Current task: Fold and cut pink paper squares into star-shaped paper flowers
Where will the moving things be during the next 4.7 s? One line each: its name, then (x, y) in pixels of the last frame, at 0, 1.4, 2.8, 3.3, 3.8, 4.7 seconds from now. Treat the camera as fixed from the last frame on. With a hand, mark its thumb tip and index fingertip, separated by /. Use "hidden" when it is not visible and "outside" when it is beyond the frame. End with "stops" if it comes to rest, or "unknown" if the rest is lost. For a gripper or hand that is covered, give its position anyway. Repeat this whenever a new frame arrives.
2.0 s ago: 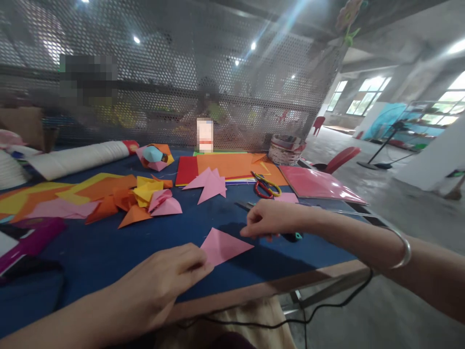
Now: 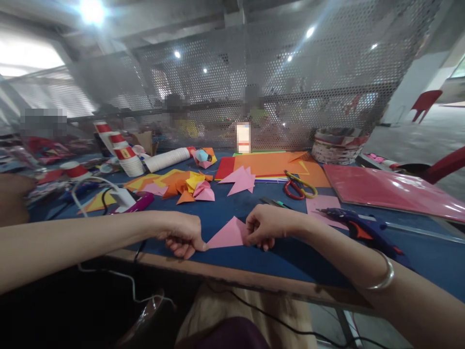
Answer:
pink paper square: (231, 235) (225, 235) (223, 229) (222, 230) (216, 227) (223, 220)
left hand: (206, 252)/(197, 255) (231, 201)/(229, 206) (228, 207)/(227, 217) (228, 207)/(230, 216) (221, 211)/(236, 208) (218, 206)/(228, 196)
right hand: (249, 244)/(253, 244) (224, 227)/(240, 221) (238, 216)/(229, 212) (240, 213)/(233, 215) (236, 212)/(230, 218) (245, 218)/(228, 219)

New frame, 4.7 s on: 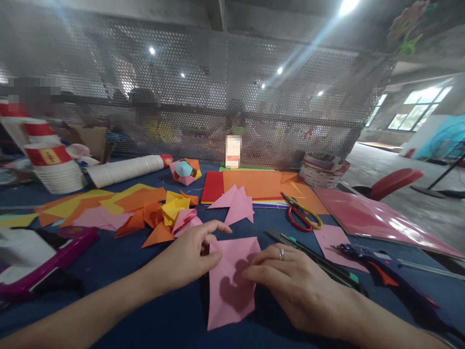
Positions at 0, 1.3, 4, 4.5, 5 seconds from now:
pink paper square: (233, 281) (241, 289) (239, 282) (242, 283) (246, 285)
left hand: (221, 254)/(231, 233) (224, 287)/(223, 298) (231, 299)/(239, 319) (227, 305)/(242, 311) (222, 303)/(242, 315)
right hand: (269, 278)/(245, 283) (252, 277)/(263, 285) (255, 310)/(244, 312) (274, 306)/(268, 317) (299, 298)/(278, 309)

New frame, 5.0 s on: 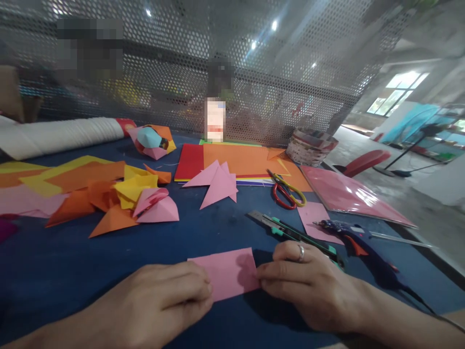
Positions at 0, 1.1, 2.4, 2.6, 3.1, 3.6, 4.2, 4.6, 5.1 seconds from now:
pink paper square: (225, 273) (225, 275) (224, 277) (223, 278) (225, 281) (222, 282) (215, 304) (212, 328) (223, 307)
left hand: (194, 299)/(220, 307) (181, 328)/(226, 315) (171, 329)/(216, 318) (153, 343)/(202, 323) (175, 267)/(209, 281) (215, 234)/(225, 240) (234, 268)/(237, 258) (234, 302)/(245, 254) (215, 290)/(240, 249)
right hand: (284, 282)/(260, 294) (264, 298)/(243, 310) (268, 302)/(245, 314) (268, 303)/(239, 313) (261, 284)/(233, 278) (236, 290)/(225, 248) (251, 262)/(221, 267) (254, 277)/(230, 289) (256, 283)/(236, 293)

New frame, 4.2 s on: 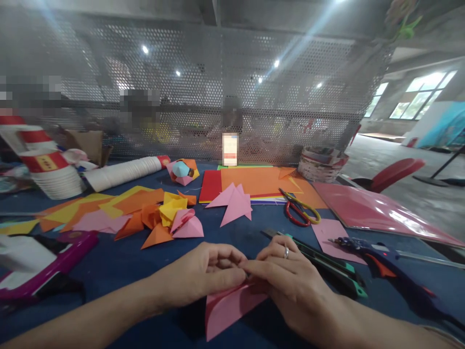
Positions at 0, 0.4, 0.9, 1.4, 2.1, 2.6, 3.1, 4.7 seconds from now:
pink paper square: (234, 303) (232, 321) (241, 307) (232, 298) (239, 287) (240, 284) (239, 284) (241, 280)
left hand: (248, 274)/(251, 269) (249, 300)/(258, 265) (234, 295)/(254, 260) (224, 272)/(235, 243) (231, 301)/(235, 305) (220, 275)/(228, 254) (217, 274)/(228, 254) (235, 285)/(244, 293)
right hand: (263, 270)/(237, 270) (265, 283)/(246, 290) (265, 284)/(250, 294) (260, 303)/(254, 315) (262, 307)/(266, 325) (267, 276)/(266, 279) (266, 272)/(270, 280) (261, 273)/(266, 275)

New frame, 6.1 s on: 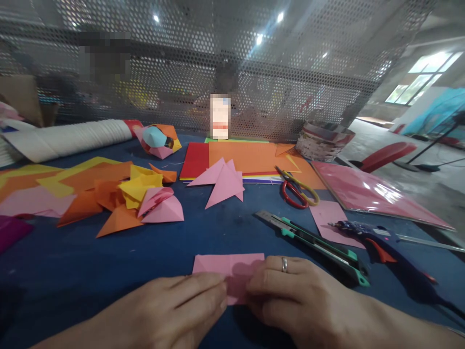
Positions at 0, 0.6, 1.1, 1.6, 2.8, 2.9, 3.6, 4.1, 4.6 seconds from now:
pink paper square: (231, 276) (232, 278) (232, 278) (230, 277) (233, 279) (234, 279) (228, 281) (229, 288) (228, 294)
left hand: (212, 313)/(231, 308) (208, 319)/(232, 312) (215, 321)/(233, 313) (207, 331)/(222, 322) (209, 343)/(242, 312) (205, 333)/(240, 312) (131, 348)/(193, 320) (186, 240)/(215, 246) (223, 230)/(237, 232)
right hand: (264, 310)/(260, 323) (289, 309)/(269, 314) (299, 308)/(275, 315) (273, 326)/(238, 305) (279, 336)/(237, 315) (278, 334)/(237, 315) (280, 328)/(241, 313) (267, 285)/(240, 271) (220, 282)/(242, 267)

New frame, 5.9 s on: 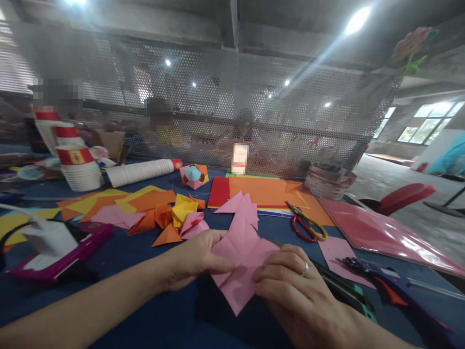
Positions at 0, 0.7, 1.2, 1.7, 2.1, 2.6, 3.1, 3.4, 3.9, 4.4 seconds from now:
pink paper square: (242, 264) (245, 289) (261, 289) (248, 284) stops
left hand: (244, 271)/(251, 252) (232, 269)/(235, 238) (241, 337)/(256, 327) (241, 341)/(236, 340) (239, 346)/(234, 348) (242, 343)/(246, 339) (253, 329)/(267, 323) (254, 331)/(268, 325) (255, 340)/(265, 331) (252, 338)/(267, 336)
right hand: (267, 289)/(254, 293) (277, 311)/(260, 331) (282, 320)/(268, 337) (258, 298)/(273, 308) (260, 302)/(272, 307) (259, 302)/(272, 305) (259, 304)/(269, 304) (259, 303)/(270, 304) (262, 303)/(270, 306) (261, 299)/(270, 304)

